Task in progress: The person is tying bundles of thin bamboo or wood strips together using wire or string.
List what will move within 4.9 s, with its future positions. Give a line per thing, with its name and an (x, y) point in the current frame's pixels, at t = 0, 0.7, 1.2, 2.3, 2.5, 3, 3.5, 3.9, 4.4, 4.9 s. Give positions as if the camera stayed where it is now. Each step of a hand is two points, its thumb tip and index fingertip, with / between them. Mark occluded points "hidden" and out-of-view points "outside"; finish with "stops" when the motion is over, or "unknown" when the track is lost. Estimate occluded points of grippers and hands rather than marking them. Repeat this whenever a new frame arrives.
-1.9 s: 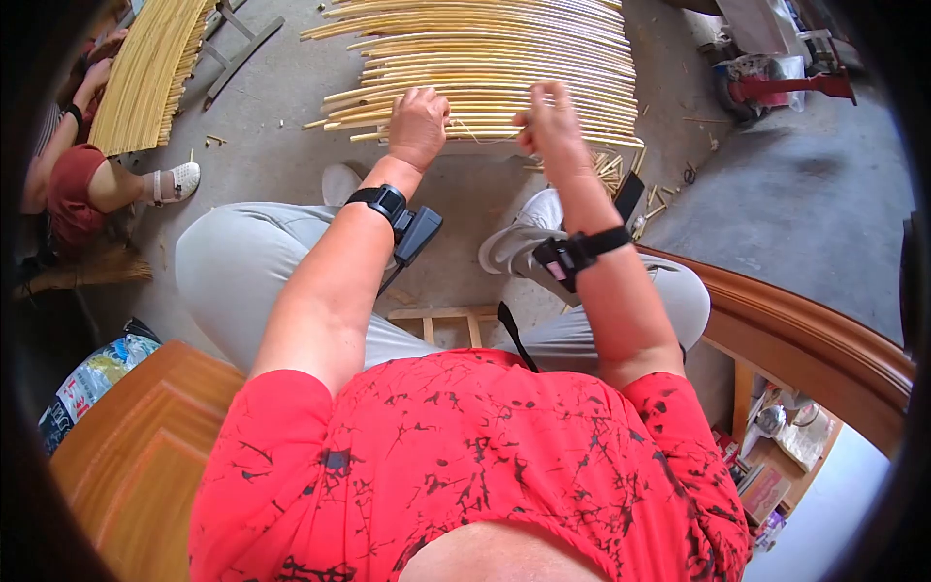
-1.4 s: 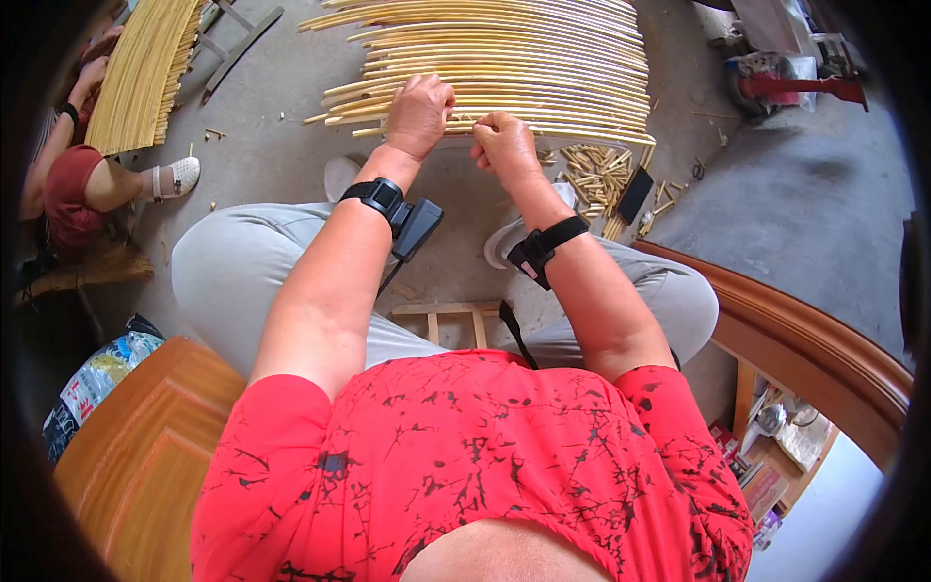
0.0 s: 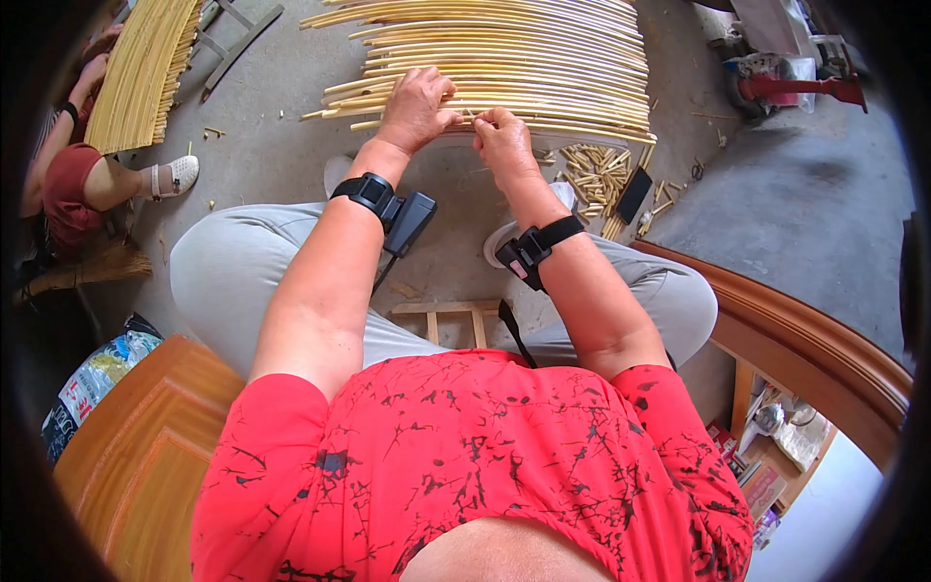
left hand: (457, 106)/(450, 88) (423, 88)/(424, 102) (443, 80)/(431, 81) stops

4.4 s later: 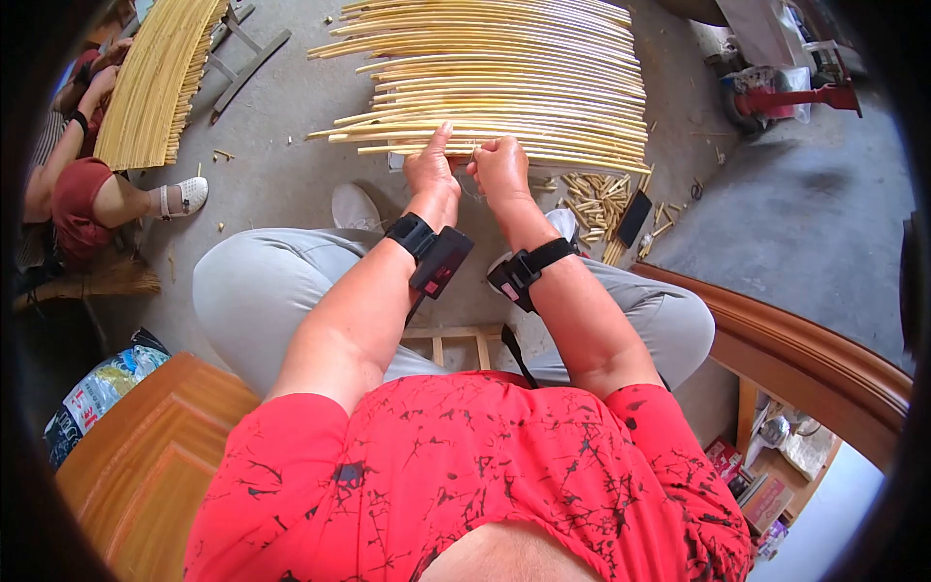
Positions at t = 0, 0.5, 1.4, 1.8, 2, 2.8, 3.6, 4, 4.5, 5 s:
right hand: (477, 144)/(478, 151) (478, 145)/(489, 148) (487, 155)/(486, 157) (488, 156)/(482, 158) (486, 156)/(478, 159) (485, 159)/(480, 160) (484, 153)/(490, 156) (482, 150)/(490, 154) (482, 149)/(486, 152) (491, 159)/(492, 165)

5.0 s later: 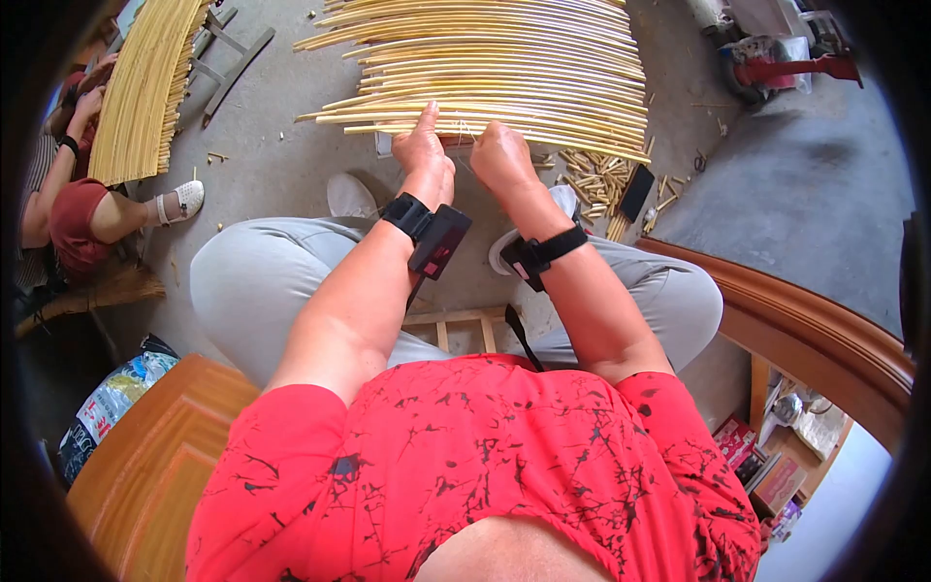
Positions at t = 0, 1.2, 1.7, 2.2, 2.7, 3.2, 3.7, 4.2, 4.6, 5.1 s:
white string with needle: (464, 131) (464, 129) (465, 129) (464, 129) (464, 132) (462, 129) (464, 128) (464, 149) (459, 124) (465, 106)
right hand: (480, 139)/(483, 144) (468, 136)/(462, 141) (476, 138)/(467, 141) (473, 136)/(468, 137) (471, 129)/(478, 130) (466, 123)/(472, 124) (469, 122)/(468, 125) (461, 117)/(461, 123) (456, 103)/(465, 96) (469, 48)/(469, 56)

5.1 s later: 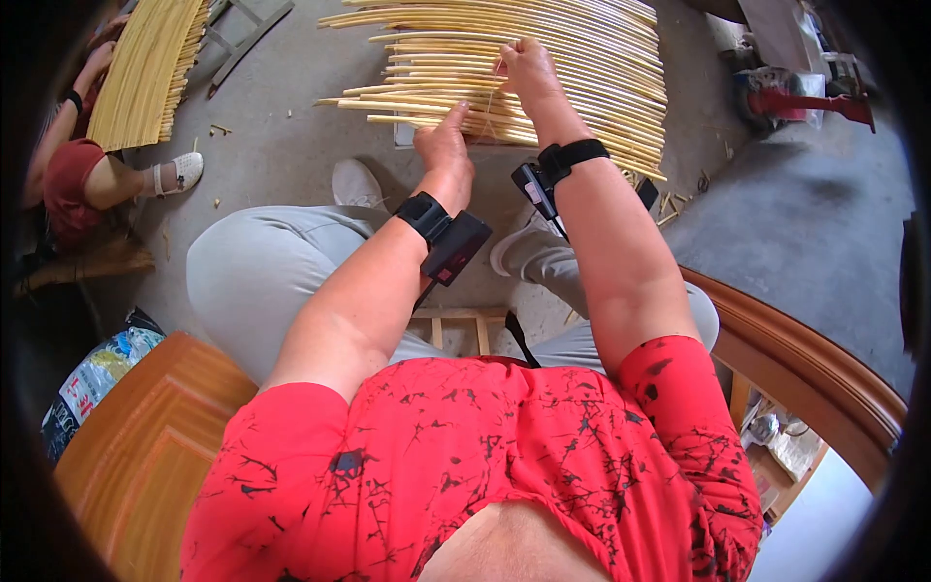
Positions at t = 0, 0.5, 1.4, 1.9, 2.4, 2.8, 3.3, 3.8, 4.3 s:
mat of thin bamboo sticks: (521, 68) (524, 70) (540, 74) (535, 62) (542, 69) (558, 69) stops
white string with needle: (490, 105) (692, 57) (658, 196) (680, 186) (694, 196) (756, 241) (613, 244) (485, 145) (414, 103)
left hand: (462, 98)/(448, 97) (462, 98)/(448, 95) (493, 130)/(489, 105) (487, 125)/(490, 95) (473, 114)/(472, 75) (726, 244)/(746, 211) (695, 144)/(690, 135) outside (442, 20)/(431, 8)

